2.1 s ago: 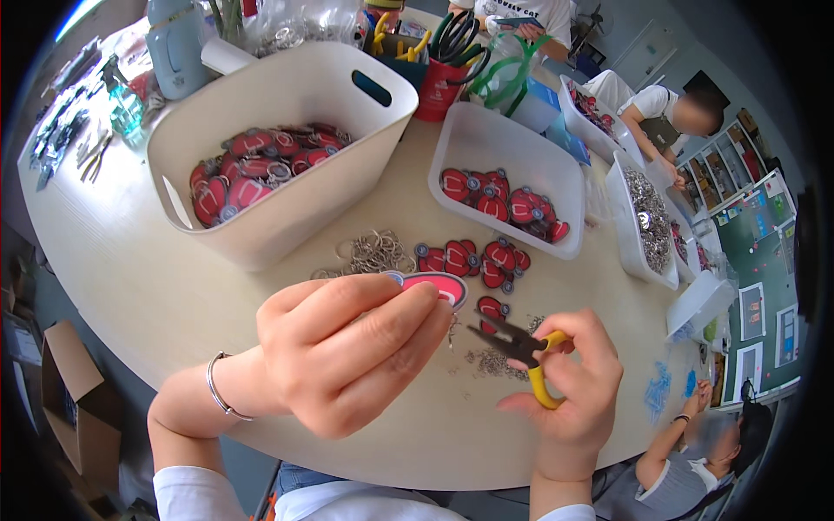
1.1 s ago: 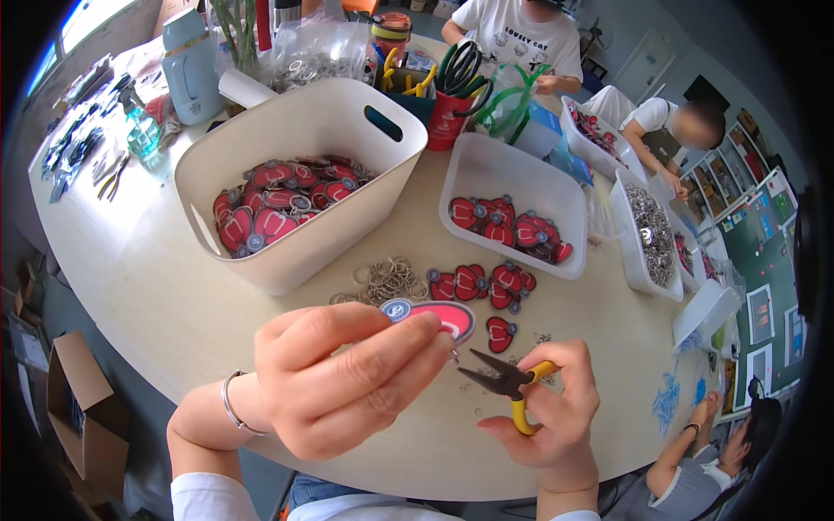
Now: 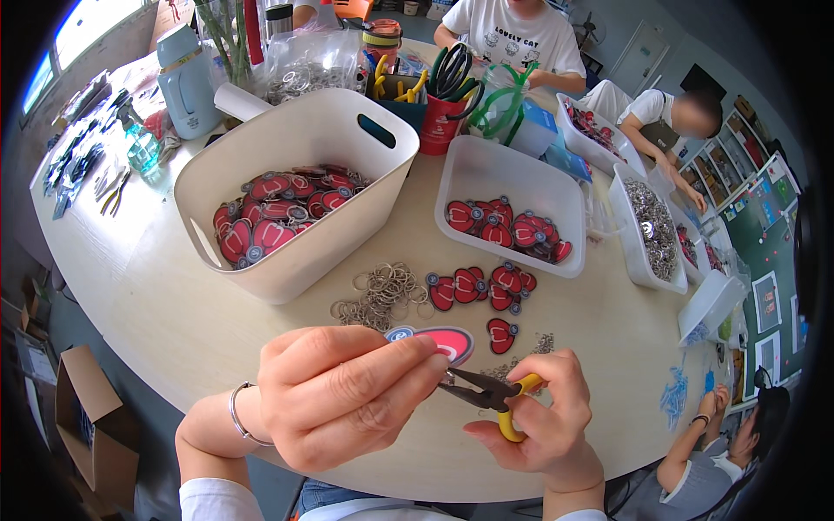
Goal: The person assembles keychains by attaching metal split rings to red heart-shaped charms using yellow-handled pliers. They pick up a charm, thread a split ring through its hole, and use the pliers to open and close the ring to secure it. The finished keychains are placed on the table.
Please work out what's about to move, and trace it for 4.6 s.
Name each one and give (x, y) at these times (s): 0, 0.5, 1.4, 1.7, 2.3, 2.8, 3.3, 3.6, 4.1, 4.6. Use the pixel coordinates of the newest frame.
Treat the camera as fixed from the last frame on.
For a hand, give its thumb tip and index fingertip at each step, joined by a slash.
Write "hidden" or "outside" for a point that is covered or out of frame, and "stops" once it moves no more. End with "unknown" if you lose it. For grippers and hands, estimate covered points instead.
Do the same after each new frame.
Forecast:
yellow-handled pliers: (496, 395) (494, 403) (499, 404) (498, 410) (493, 413) (496, 420) (491, 334) (531, 314) (511, 319) (560, 323)
red charm with key ring: (433, 346) (433, 351) (440, 355) (438, 355) (434, 362) (435, 364) (389, 241) (257, 175) hidden hidden
red heart-shaped charm: (502, 335) (502, 335) (502, 335) (502, 335) (502, 335) (502, 335) (502, 335) (502, 335) (502, 335) (522, 331)
left hand: (384, 366)/(428, 363) (382, 378)/(431, 371) (390, 370)/(428, 384) (390, 370)/(428, 386) (386, 372)/(417, 398) (392, 370)/(422, 400) (351, 260)/(362, 252) (249, 189)/(247, 176) (441, 317)/(439, 303) (506, 332)/(507, 310)
right hand: (461, 425)/(499, 412) (455, 424)/(504, 419) (460, 431)/(508, 421) (462, 432)/(511, 427) (459, 432)/(512, 429) (468, 427)/(514, 430) (466, 377)/(496, 357) (508, 351)/(516, 336) (493, 357)/(513, 336) (533, 327)/(538, 329)

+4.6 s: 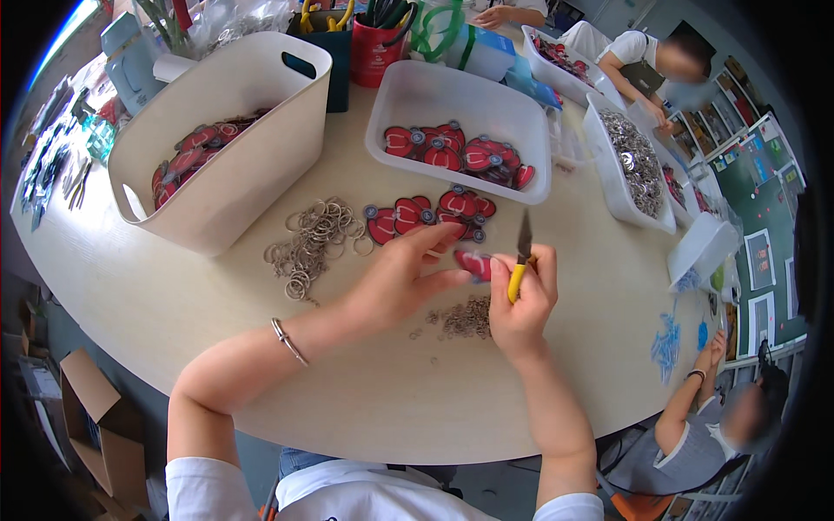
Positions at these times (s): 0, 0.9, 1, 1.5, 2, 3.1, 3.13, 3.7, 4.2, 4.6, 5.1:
yellow-handled pliers: (523, 255) (457, 302) (487, 300) (447, 376) (423, 396) (462, 310) (461, 310) (476, 304) (467, 318) (460, 262) (386, 244)
red heart-shaped charm: (476, 266) (386, 279) (416, 331) (408, 370) (404, 375) (410, 346) (411, 348) (422, 341) (418, 336) (383, 291) (334, 227)
small metal jump ring: hidden hidden (449, 334) (431, 361) hidden (434, 344) (434, 345) (430, 343) (429, 341) (392, 297) (344, 231)
left hand: (458, 267)/(459, 242) (385, 270)/(391, 268) (413, 314)/(421, 322) (428, 351)/(426, 363) (419, 355)/(419, 364) (415, 350)/(416, 337) (415, 351)/(416, 338) (408, 346)/(412, 334) (400, 342)/(413, 328) (371, 308)/(377, 296) (334, 247)/(328, 235)
right hand: (489, 261)/(497, 264) (445, 343)/(458, 333) (446, 336)/(466, 329) (440, 364)/(445, 356) (434, 374)/(443, 373) (438, 348)/(452, 337) (438, 347)/(452, 337) (432, 341)/(443, 335) (432, 343)/(446, 333) (421, 304)/(433, 292) (386, 270)/(395, 255)

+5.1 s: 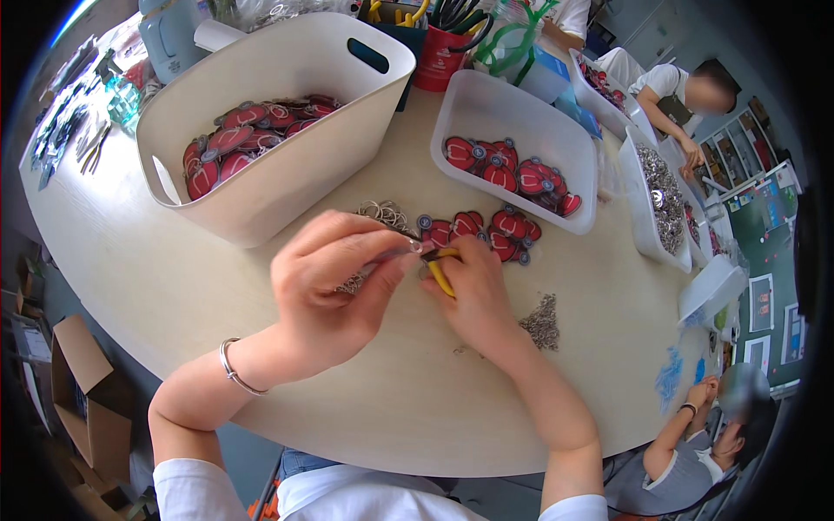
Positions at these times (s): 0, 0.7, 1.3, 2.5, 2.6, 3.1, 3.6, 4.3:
yellow-handled pliers: (431, 255) (533, 275) (559, 288) (572, 294) (574, 294) (589, 296) (590, 303) (592, 320)
red heart-shaped charm: (401, 238) (441, 343) (446, 348) (458, 362) stops
metal split ring with chain: hidden (487, 327) (502, 347) (513, 359) (516, 357) (528, 360) (524, 371) (522, 384)
small metal jump ring: (416, 245) (467, 342) (476, 345) (482, 358) (482, 358) (484, 358) (488, 365) (488, 364)
left hand: (401, 260)/(400, 248) (454, 353)/(464, 341) (457, 358)/(469, 346) (460, 368)/(474, 354) (460, 368)/(476, 355) (461, 369)/(478, 355) stops
right hand: (429, 282)/(439, 268) (490, 332)/(505, 325) (507, 363)/(519, 346) (515, 380)/(526, 355) (520, 379)/(527, 353) (532, 380)/(537, 354) (525, 394)/(535, 365) (523, 412)/(534, 377)

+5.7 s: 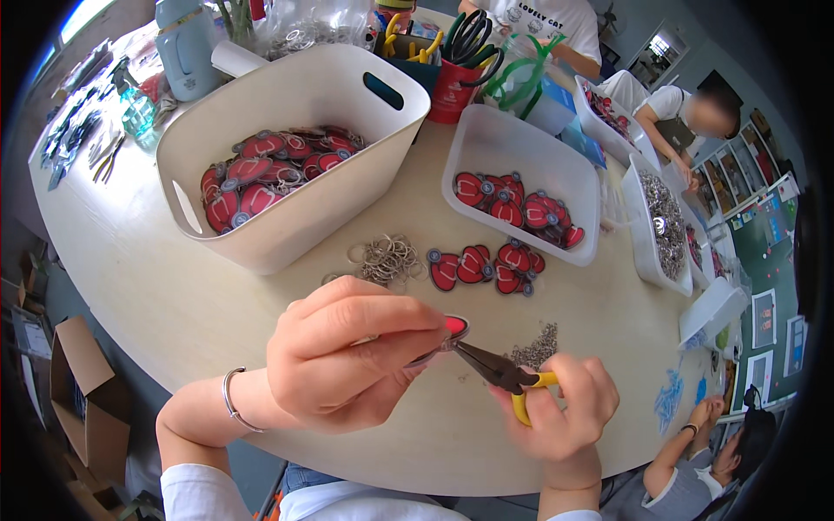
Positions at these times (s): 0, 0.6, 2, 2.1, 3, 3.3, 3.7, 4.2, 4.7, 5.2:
yellow-handled pliers: (509, 376) (516, 378) (482, 389) (482, 389) (458, 402) (469, 397) (468, 387) (526, 258) (480, 255) (529, 257)
red heart-shaped charm: (444, 332) (453, 332) (444, 351) (444, 350) (437, 357) (438, 351) (440, 343) hidden hidden hidden
red heart-shaped charm: (473, 263) (473, 263) (473, 263) (473, 263) (473, 263) (473, 263) (473, 263) (473, 263) (489, 260) (506, 257)
small metal jump ring: (450, 344) (454, 354) (438, 369) (436, 369) (424, 378) (425, 371) (427, 362) hidden hidden hidden
pile of metal split rings: (383, 260) (383, 260) (383, 260) (383, 260) (383, 260) (383, 260) (383, 260) (383, 260) (383, 260) (375, 285)
left hand: (416, 347)/(439, 332) (425, 347)/(451, 344) (402, 362)/(436, 350) (400, 362)/(432, 350) (388, 373)/(422, 356) (394, 366)/(427, 352) (398, 359)/(421, 349) (253, 132)/(253, 127) (357, 224)/(344, 203) (414, 358)/(435, 310)
right hand: (508, 377)/(538, 391) (495, 414)/(537, 398) (450, 425)/(487, 406) (449, 425)/(485, 406) (438, 415)/(486, 426) (451, 407)/(484, 408) (449, 404)/(485, 402) (495, 300)/(512, 275) (478, 278)/(493, 272) (510, 274)/(519, 278)

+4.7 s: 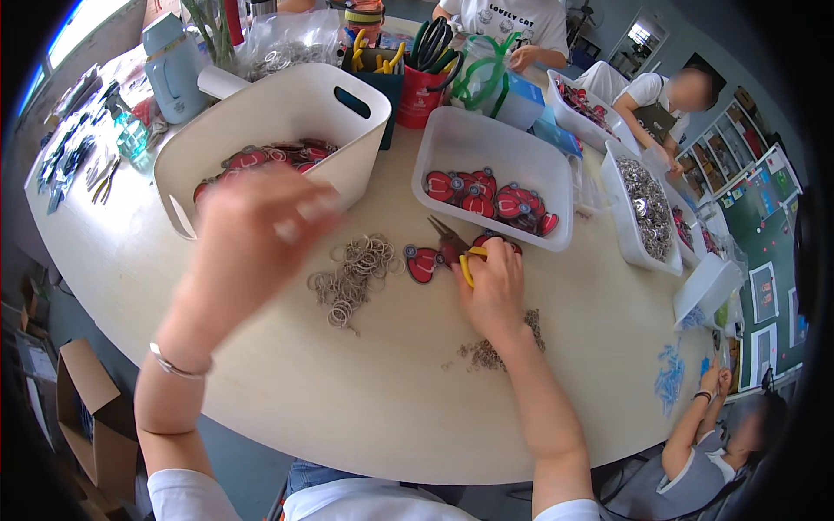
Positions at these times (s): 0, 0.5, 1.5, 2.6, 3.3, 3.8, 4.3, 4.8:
yellow-handled pliers: (456, 249) (501, 246) (450, 324) (462, 328) (481, 326) (477, 323) (482, 327) (485, 336)
red heart-shaped charm: (462, 249) (477, 247) (381, 279) (419, 350) (411, 347) (414, 352) (424, 363) (419, 359)
pile of metal split rings: (352, 275) (355, 282) (363, 314) stops
left hand: (327, 222)/(315, 204) (398, 351)/(415, 303) (382, 271)/(392, 273) (424, 367)/(432, 359) (438, 366)/(427, 366) (433, 372)/(432, 357) (425, 376)/(430, 358) (419, 367)/(425, 356)
right hand: (456, 271)/(470, 264) (484, 263)/(494, 267) (457, 361)/(463, 345) (451, 365)/(460, 358) (440, 364)/(451, 355) (446, 361)/(457, 355) (447, 361)/(456, 351) (439, 363)/(452, 353)

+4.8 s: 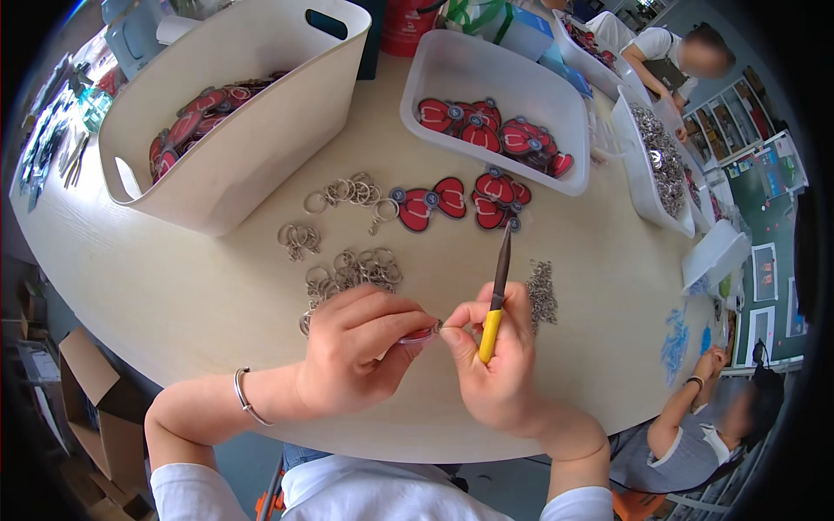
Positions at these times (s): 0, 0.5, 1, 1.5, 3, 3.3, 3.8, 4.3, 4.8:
yellow-handled pliers: (496, 298) (472, 230) (393, 251) (489, 216) (559, 229) (579, 221) (489, 321) (466, 330) (467, 329)
red heart-shaped charm: (416, 335) (366, 276) (361, 300) (373, 292) (405, 321) (402, 320) (355, 319) (342, 306) (337, 308)
metal split ring with chain: hidden hidden hidden (430, 279) (464, 316) (488, 308) (402, 328) hidden hidden
small metal jump ring: (439, 326) (425, 313) (410, 299) (392, 283) (438, 319) (432, 321) (381, 309) (365, 295) (360, 302)
left hand: (416, 335)/(423, 324) (365, 277)/(368, 262) (335, 299)/(364, 274) (359, 294)/(383, 276) (415, 334)/(424, 316) (406, 329)/(417, 312) (324, 305)/(366, 290) (329, 302)/(352, 277) (306, 310)/(338, 282)
right hand: (440, 330)/(457, 319) (408, 284)/(424, 273) (391, 286)/(407, 274) (443, 268)/(454, 268) (478, 307)/(492, 300) (498, 302)/(514, 299) (467, 366)/(514, 338) (453, 358)/(492, 352) (435, 372)/(476, 350)

